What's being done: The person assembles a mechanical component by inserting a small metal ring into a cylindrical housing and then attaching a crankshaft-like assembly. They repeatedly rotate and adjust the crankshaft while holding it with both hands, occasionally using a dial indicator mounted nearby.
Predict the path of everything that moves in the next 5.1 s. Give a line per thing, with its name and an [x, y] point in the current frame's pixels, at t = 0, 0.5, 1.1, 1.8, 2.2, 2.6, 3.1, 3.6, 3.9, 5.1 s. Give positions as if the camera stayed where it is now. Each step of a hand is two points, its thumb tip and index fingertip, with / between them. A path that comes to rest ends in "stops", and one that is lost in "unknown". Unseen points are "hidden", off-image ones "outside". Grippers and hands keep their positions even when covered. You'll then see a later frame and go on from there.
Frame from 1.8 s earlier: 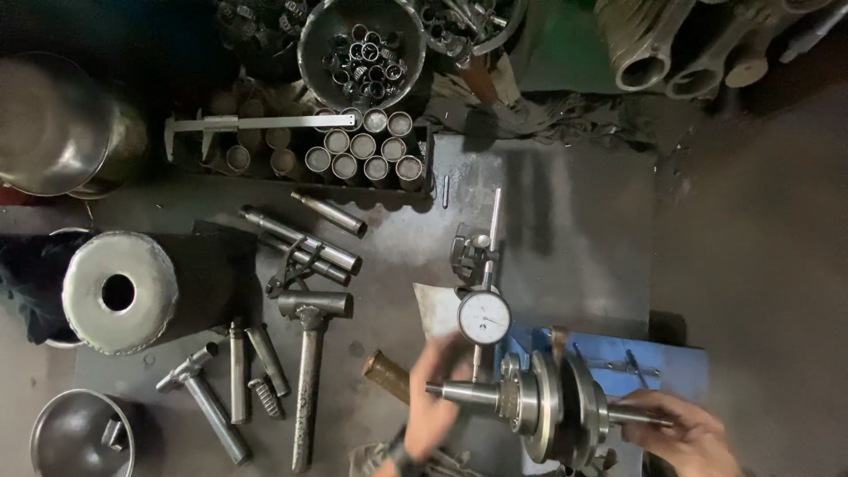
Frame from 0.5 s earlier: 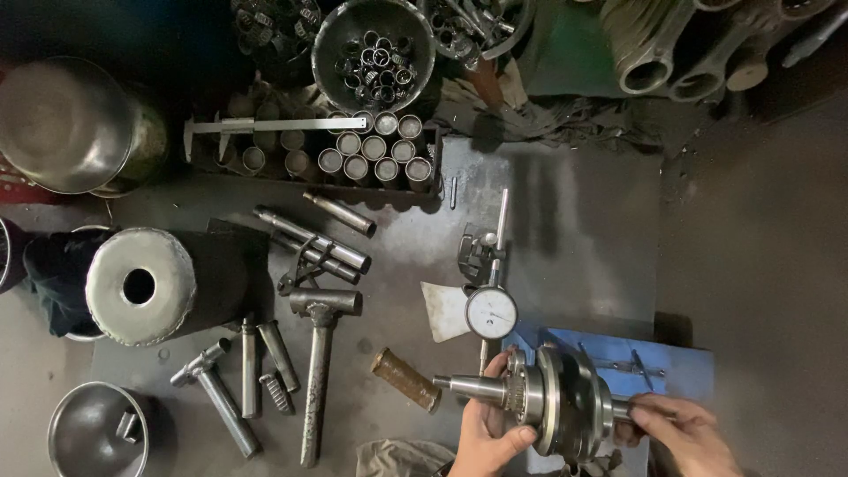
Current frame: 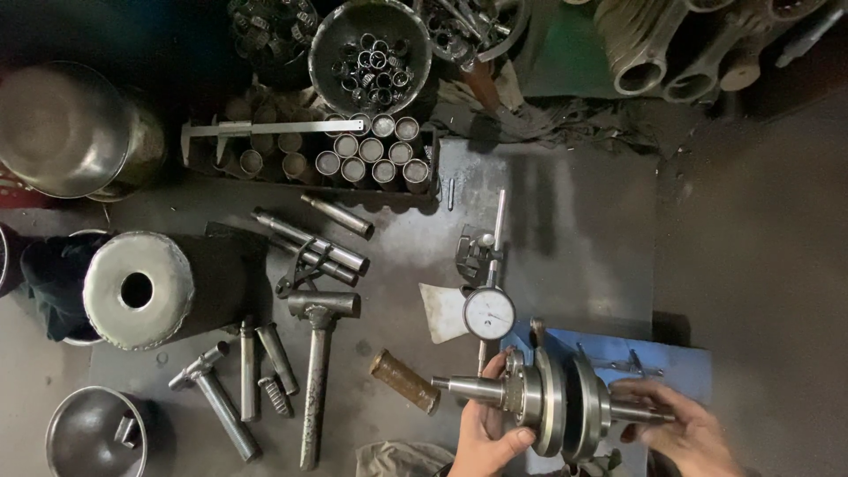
steel crankshaft assembly with connecting rod: [563, 403] [562, 402] [543, 379] outside [192, 418] [151, 395] [168, 379] [166, 387] [165, 389] outside
hollow brass cylinder: [404, 382] [404, 382] [404, 382] [404, 382] [404, 374] [429, 345] [57, 355] outside outside hidden
left hand: [527, 430]/[505, 354] [527, 426]/[504, 356] [481, 380]/[486, 380] [424, 440]/outside [140, 438]/[197, 434] [102, 412]/[142, 404] [107, 389]/[160, 373] [103, 398]/[155, 378] [111, 399]/[159, 381] outside/[374, 420]
right hand: [634, 430]/[626, 390] [632, 422]/[629, 407] [567, 381]/[566, 333] outside/[562, 431] [402, 390]/[428, 353] [419, 342]/[433, 312] [57, 369]/[75, 322] outside [9, 413]/[3, 389] outside/[499, 451]

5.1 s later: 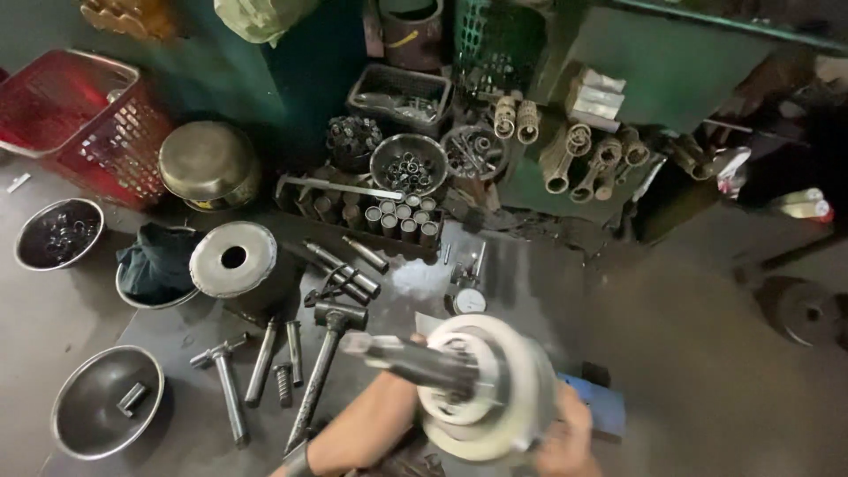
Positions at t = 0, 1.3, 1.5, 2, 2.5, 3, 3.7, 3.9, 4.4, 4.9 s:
steel crankshaft assembly with connecting rod: [484, 387] [558, 396] [553, 394] [551, 413] [546, 420] [546, 417] [546, 413] [546, 420] [547, 417] [551, 413]
left hand: [425, 351]/[447, 333] [500, 400]/[500, 388] [497, 400]/[498, 391] [526, 405]/[505, 370] [522, 407]/[507, 371] [521, 400]/[507, 369] [520, 402]/[507, 370] [518, 403]/[505, 374] [518, 407]/[503, 374] [521, 414]/[502, 378]
right hand: [513, 427]/[519, 374] [599, 386]/[588, 360] [591, 385]/[583, 358] [620, 425]/[612, 444] [614, 440]/[606, 451] [616, 454]/[608, 430] [607, 427]/[599, 422] [612, 444]/[606, 453] [616, 438]/[603, 441] [603, 440]/[602, 424]

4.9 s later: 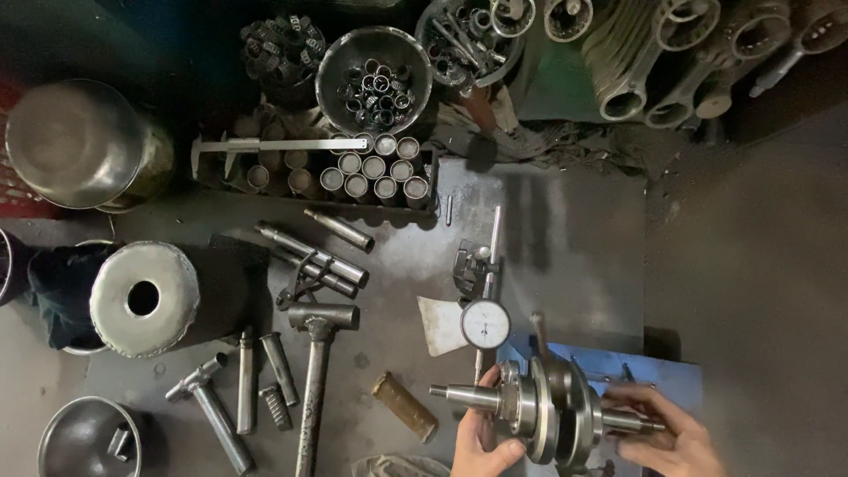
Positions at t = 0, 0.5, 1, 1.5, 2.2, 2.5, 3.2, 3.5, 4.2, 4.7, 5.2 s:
steel crankshaft assembly with connecting rod: [556, 411] [545, 404] [538, 386] [539, 390] [533, 403] [544, 435] outside outside [541, 424] [538, 415] [544, 413]
left hand: [518, 444]/[496, 371] [502, 434]/[484, 369] [479, 385]/[483, 370] [459, 303]/[429, 252] [458, 289]/[443, 237] [358, 335]/[354, 319] [456, 448]/[527, 408] outside/[519, 448] [483, 424]/[491, 409] [481, 415]/[491, 396] [506, 445]/[482, 376]
right hand: [619, 433]/[618, 406] [610, 428]/[609, 408] [548, 308]/[539, 320] [533, 326]/[530, 298] [564, 419]/[568, 396] [575, 443]/[574, 424] outside outside/[607, 469] [615, 460]/[613, 413] [602, 443]/[597, 399] [648, 420]/[631, 430]

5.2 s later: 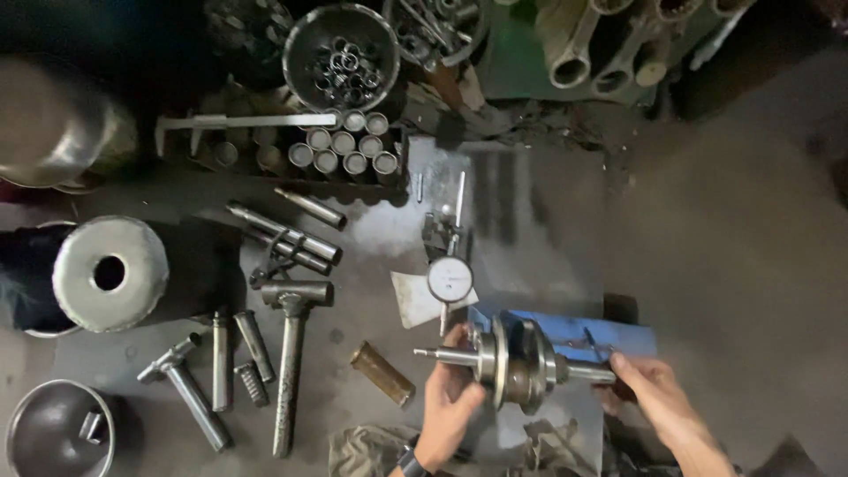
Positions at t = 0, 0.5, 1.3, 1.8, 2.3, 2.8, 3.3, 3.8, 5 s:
steel crankshaft assembly with connecting rod: [518, 362] [516, 367] [516, 366] [516, 364] [515, 366] [517, 363] [512, 363] [513, 362] [541, 370]
left hand: [480, 383]/[457, 328] [485, 388]/[470, 333] [480, 389]/[469, 333] [479, 389]/[466, 334] [471, 396]/[453, 342] [465, 403]/[452, 362] [453, 410]/[445, 364] [453, 402]/[444, 365] [435, 260]/[428, 212]
right hand: [616, 365]/[601, 376] [607, 381]/[605, 377] [599, 392]/[597, 361] [600, 386]/[598, 365] [598, 383]/[600, 372] [604, 378]/[596, 376] [603, 365]/[590, 375] [599, 376]/[589, 366] [619, 386]/[615, 364]

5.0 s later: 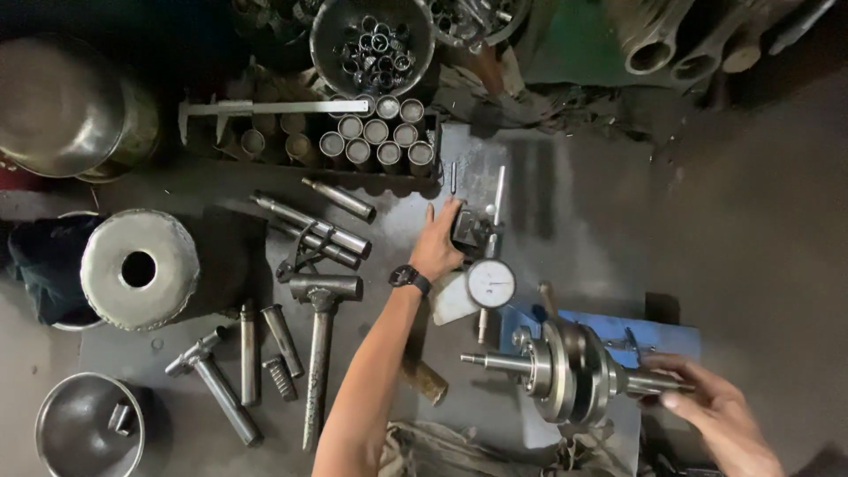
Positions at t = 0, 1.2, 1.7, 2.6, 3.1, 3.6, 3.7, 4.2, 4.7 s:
dial indicator on magnetic stand: [490, 284] [482, 285] [479, 283] [483, 284] [476, 294] [476, 295] [477, 293] [474, 295] [482, 296]
left hand: [464, 251]/[459, 200] [456, 273]/[447, 255] [476, 243]/[496, 250] [488, 246]/[495, 249] [430, 258]/[452, 271] [456, 265]/[465, 262] [455, 268]/[459, 262] [456, 253]/[453, 200] [461, 254]/[452, 200]
right hand: [660, 396]/[655, 371] [678, 367]/[654, 370] [680, 367]/[653, 367] [679, 368]/[651, 374] [662, 399]/[659, 383] [668, 380]/[662, 388] [667, 390]/[662, 381] [686, 369]/[654, 368] [668, 402]/[665, 379]

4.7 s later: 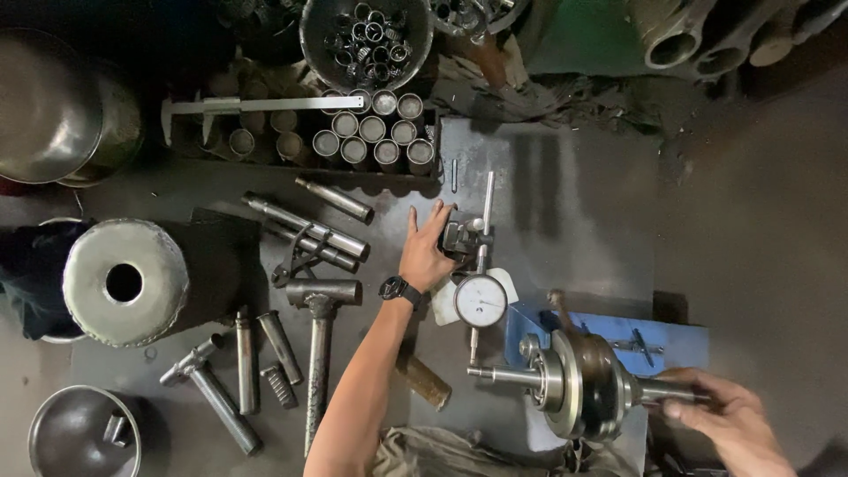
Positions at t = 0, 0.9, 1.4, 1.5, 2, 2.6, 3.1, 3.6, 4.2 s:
steel crankshaft assembly with connecting rod: [586, 386] [587, 386] [587, 386] [588, 384] [584, 385] [579, 387] [575, 387] [576, 386] [553, 382]
left hand: [459, 258]/[450, 203] [458, 261]/[453, 204] [461, 260]/[453, 203] [462, 262]/[453, 203] [461, 263]/[452, 205] [451, 320]/[432, 288] [493, 413]/[491, 402] [490, 409]/[490, 399] [493, 382]/[496, 372]
right hand: [672, 409]/[668, 385] [686, 394]/[673, 400] [673, 401]/[667, 371] [695, 392]/[672, 385] [672, 411]/[667, 383] [659, 407]/[662, 378] [661, 404]/[656, 385] [663, 407]/[661, 384] [584, 382]/[577, 323]

